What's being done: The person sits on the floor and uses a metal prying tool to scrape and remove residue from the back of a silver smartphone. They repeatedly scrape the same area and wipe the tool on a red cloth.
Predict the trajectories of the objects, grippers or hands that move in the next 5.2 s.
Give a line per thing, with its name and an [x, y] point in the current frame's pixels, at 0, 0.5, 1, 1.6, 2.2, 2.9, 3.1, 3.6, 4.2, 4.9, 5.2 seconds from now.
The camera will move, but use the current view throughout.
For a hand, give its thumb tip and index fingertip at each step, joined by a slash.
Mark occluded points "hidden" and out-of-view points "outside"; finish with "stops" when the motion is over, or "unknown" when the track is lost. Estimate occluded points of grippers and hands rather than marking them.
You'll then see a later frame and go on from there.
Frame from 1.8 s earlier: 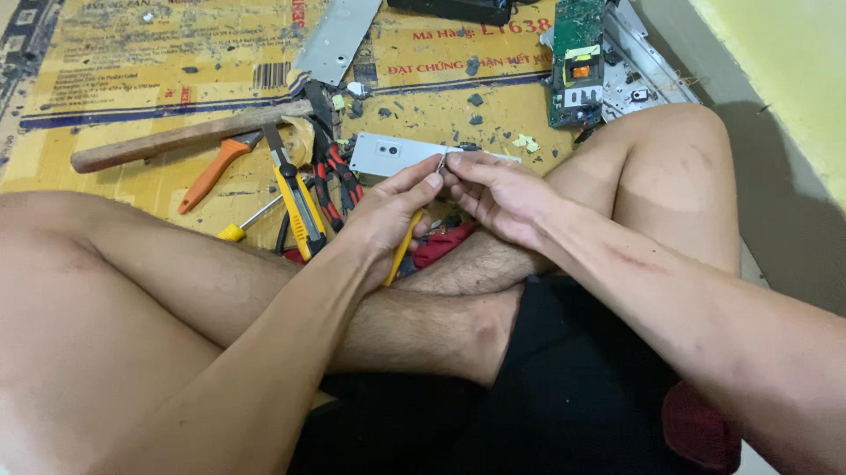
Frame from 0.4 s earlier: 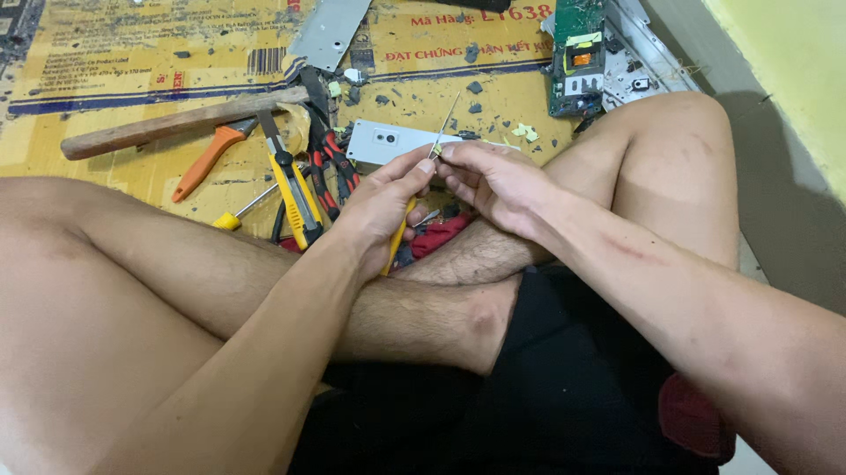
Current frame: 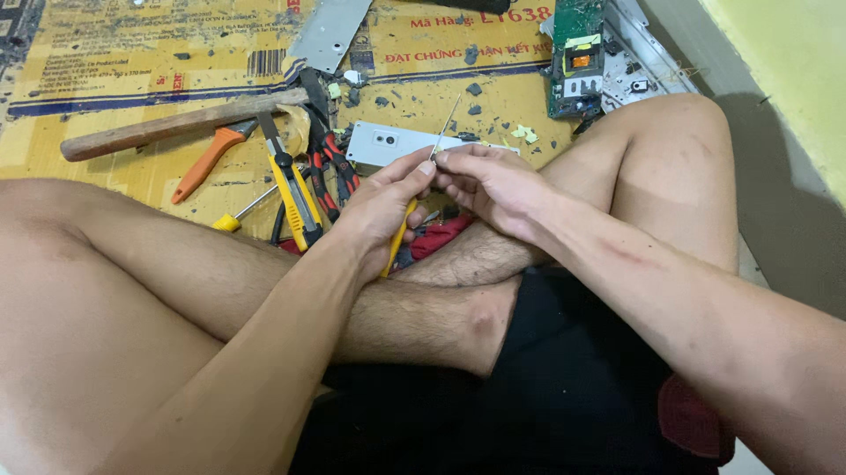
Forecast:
yellow-handled metal scraper: [424, 177] [425, 178] [415, 177] [397, 175] [405, 174] [430, 178] stops
left hand: [429, 163]/[433, 148] [433, 161]/[436, 148] [424, 160]/[426, 146] [402, 156]/[400, 146] [407, 159]/[414, 147] [432, 171]/[438, 145] [431, 173]/[436, 150] stops
right hand: [438, 156]/[441, 155] [441, 156]/[442, 152] [445, 164]/[440, 158] [444, 159]/[441, 154] [458, 148]/[446, 143] [454, 147]/[451, 146] [451, 151]/[449, 151] [446, 154]/[450, 153] stops

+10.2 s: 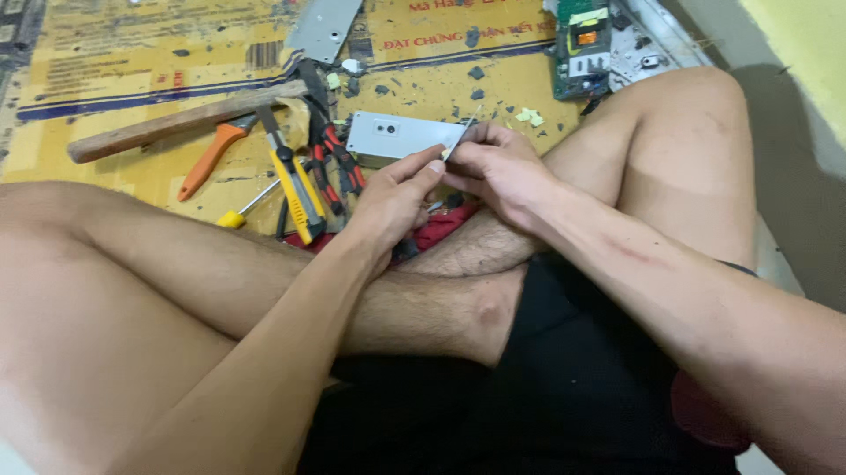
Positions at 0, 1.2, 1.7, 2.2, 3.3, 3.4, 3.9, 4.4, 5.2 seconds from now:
yellow-handled metal scraper: [438, 169] [428, 166] [433, 165] [432, 165] [432, 167] [431, 167] [433, 167] [429, 165] [421, 161]
left hand: [437, 163]/[440, 149] [432, 161]/[433, 151] [433, 165]/[436, 153] [430, 160]/[435, 148] [436, 164]/[438, 151] [434, 161]/[437, 149] [434, 163]/[437, 151] [427, 158]/[437, 149] [420, 151]/[431, 144]
right hand: [445, 155]/[457, 142] [436, 152]/[449, 143] [440, 152]/[454, 140] [439, 151]/[453, 142] [441, 151]/[455, 141] [442, 152]/[455, 141] [442, 151]/[455, 141] [438, 153]/[447, 142] [434, 139]/[446, 150]

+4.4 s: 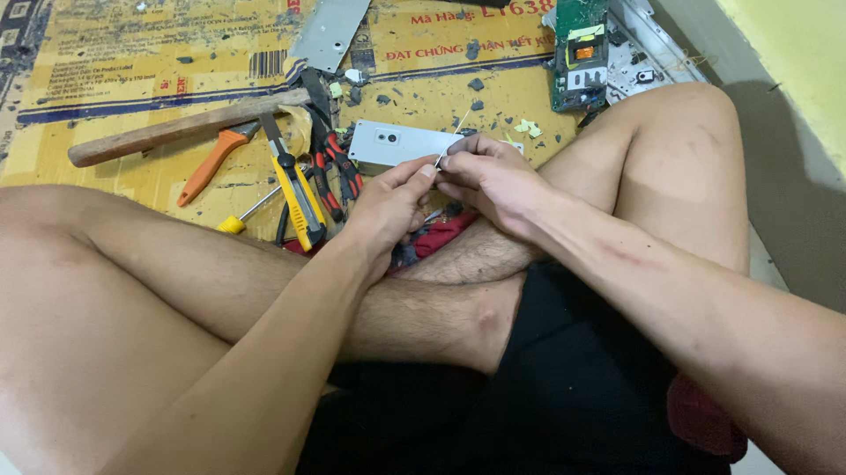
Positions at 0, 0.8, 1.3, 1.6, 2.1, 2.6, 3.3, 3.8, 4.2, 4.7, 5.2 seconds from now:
yellow-handled metal scraper: [430, 174] [421, 170] [419, 169] [408, 169] [413, 169] [403, 170] [432, 173] [433, 172] [431, 171] [419, 167] [366, 164]
small wire coil with yellow tape: [440, 162] [435, 162] [442, 160] [451, 150] [452, 149] [433, 168] [441, 154] [443, 154] [443, 156] stops
left hand: [428, 167]/[438, 158] [420, 160]/[431, 154] [416, 160]/[424, 154] [405, 155]/[414, 150] [425, 159]/[424, 161] [438, 175]/[431, 167] [436, 171]/[436, 155] [433, 170]/[438, 151] [433, 168]/[436, 150] [418, 164]/[424, 148] [391, 156]/[361, 150]
right hand: [438, 162]/[447, 151] [434, 149]/[446, 160] [441, 157]/[445, 156] [455, 152]/[449, 146] [456, 145]/[454, 142] [431, 167]/[432, 159] [446, 152]/[446, 149] [444, 154]/[444, 154] stops

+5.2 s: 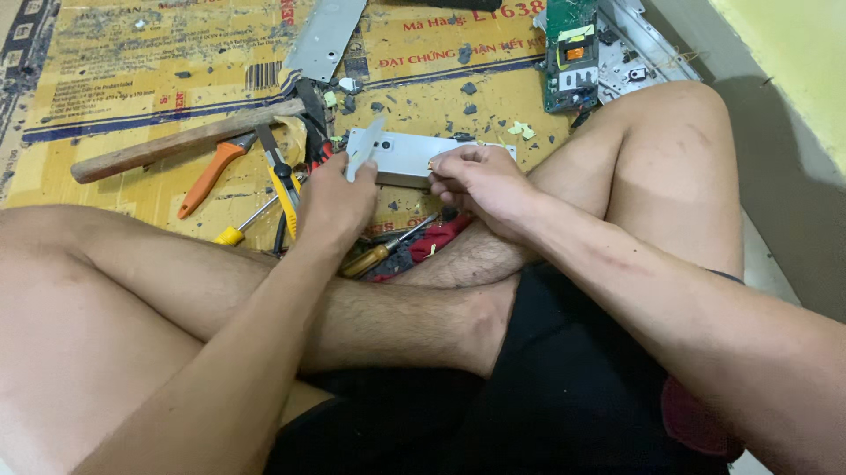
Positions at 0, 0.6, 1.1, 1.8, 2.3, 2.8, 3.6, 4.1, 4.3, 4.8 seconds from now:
yellow-handled metal scraper: [352, 174] [315, 155] stops
small wire coil with yellow tape: [432, 168] [423, 175] [429, 168] [431, 166] [430, 170] [419, 178] [423, 176] [419, 187] [419, 183] [433, 162]
left hand: [379, 164]/[351, 158] [399, 180]/[405, 185] [389, 181]/[396, 184] [423, 188]/[424, 200] [296, 150]/[305, 169] [397, 210]/[408, 191] [379, 172]/[387, 172] [312, 155]/[335, 151] [371, 163]/[383, 174] [311, 161]/[315, 174]
right hand: [432, 165]/[429, 166] [422, 175]/[419, 176] [430, 168]/[426, 172] [430, 164]/[429, 165] [430, 168]/[431, 168] [419, 175]/[420, 177] [421, 176]/[423, 176] [417, 187]/[419, 189] [420, 183]/[421, 185] [437, 168]/[431, 164]

